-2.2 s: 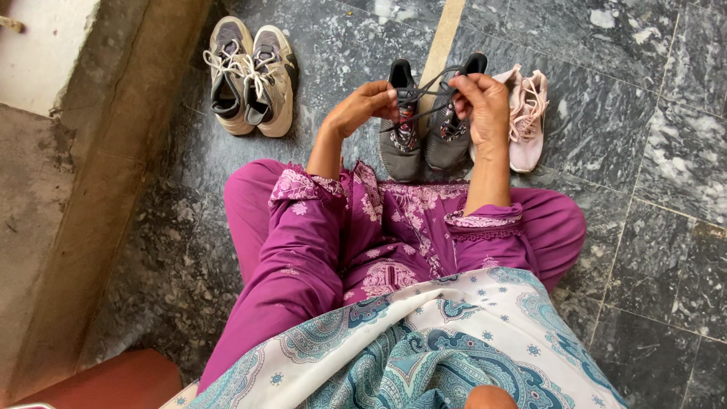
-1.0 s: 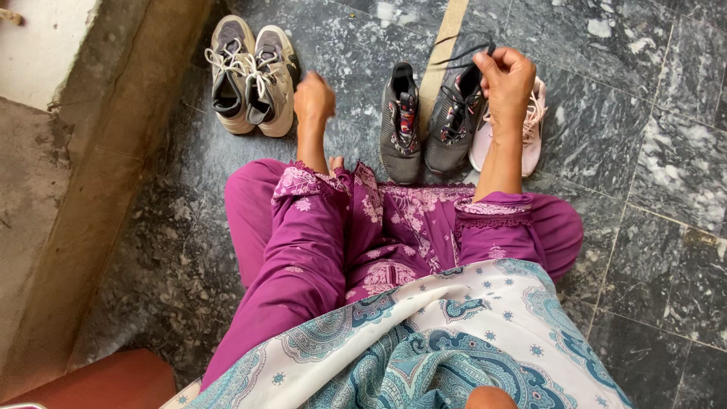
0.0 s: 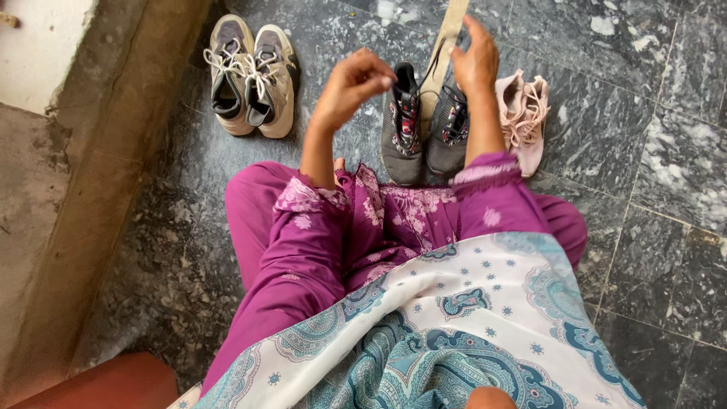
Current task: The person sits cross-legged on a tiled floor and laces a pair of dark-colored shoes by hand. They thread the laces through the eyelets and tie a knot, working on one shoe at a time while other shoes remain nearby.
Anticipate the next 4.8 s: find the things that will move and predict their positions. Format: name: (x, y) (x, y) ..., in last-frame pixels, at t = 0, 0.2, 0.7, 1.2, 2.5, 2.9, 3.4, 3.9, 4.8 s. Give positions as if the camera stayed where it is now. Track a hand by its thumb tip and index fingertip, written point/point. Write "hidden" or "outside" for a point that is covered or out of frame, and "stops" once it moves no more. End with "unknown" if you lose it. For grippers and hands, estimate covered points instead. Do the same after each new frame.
black shoelace: (432, 66) (421, 61) (424, 78) (422, 81) (420, 89) (421, 88) (422, 89) (418, 86) (414, 85)
left hand: (393, 82)/(393, 79) (405, 91)/(404, 80) (416, 96)/(417, 88) (412, 100)/(405, 92) (411, 119)/(413, 111) (411, 115)/(415, 113) (414, 116)/(411, 117) (405, 112)/(406, 118) (405, 117)/(403, 116)
right hand: (456, 37)/(466, 10) (415, 75)/(403, 72) (426, 91)/(426, 94) (424, 106)/(425, 101) (423, 109)/(424, 109) (423, 110)/(425, 109) (423, 113)/(429, 104) (423, 112)/(426, 102) (413, 119)/(421, 94)

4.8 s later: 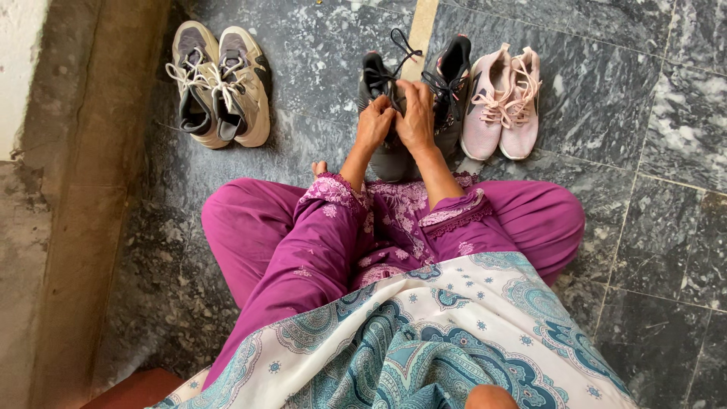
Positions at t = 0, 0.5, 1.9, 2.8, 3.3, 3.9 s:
dark gray sneaker with red patterned tongue: (384, 116) (392, 119) (383, 132) (385, 131) (377, 119) (377, 119)
black shoelace: (395, 73) (386, 96) (409, 91) (466, 184) (422, 124) (402, 36)
left hand: (390, 107)/(388, 106) (329, 78)/(333, 85) (388, 115)/(391, 101) (385, 103)/(397, 89) (417, 103)/(430, 90) (331, 69)/(347, 63)
right hand: (397, 109)/(402, 82) (410, 105)/(425, 84) (403, 110)/(401, 115) (569, 231)/(540, 218) (448, 114)/(441, 115) (457, 53)/(454, 44)

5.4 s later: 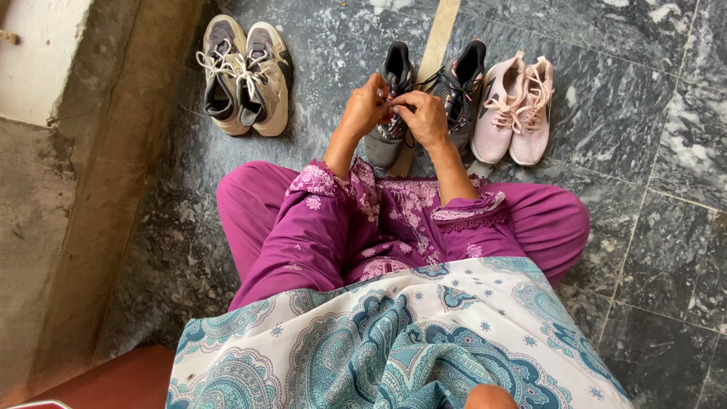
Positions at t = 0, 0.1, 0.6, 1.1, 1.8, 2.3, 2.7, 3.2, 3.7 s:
dark gray sneaker with red patterned tongue: (390, 109) (390, 109) (389, 108) (393, 103) (391, 100) (392, 98) (391, 97) (378, 93) (390, 94)
black shoelace: (407, 91) (406, 91) (404, 94) (403, 92) (403, 90) (404, 89) (405, 87) (398, 78) (412, 102)
left hand: (392, 103)/(383, 93) (392, 100)/(383, 90) (385, 121)/(368, 114) (378, 124)/(374, 117) (371, 125)/(373, 116) (379, 124)/(373, 119) (375, 117)/(374, 114) (375, 105)/(377, 114) (387, 98)/(379, 104)
right hand: (395, 107)/(394, 102) (396, 107)/(395, 102) (406, 109)/(406, 106) (386, 118)/(388, 117) (394, 115)/(394, 115) (388, 118)/(390, 116) (389, 116)/(386, 107) (387, 117)/(385, 115) (446, 82)/(445, 83)

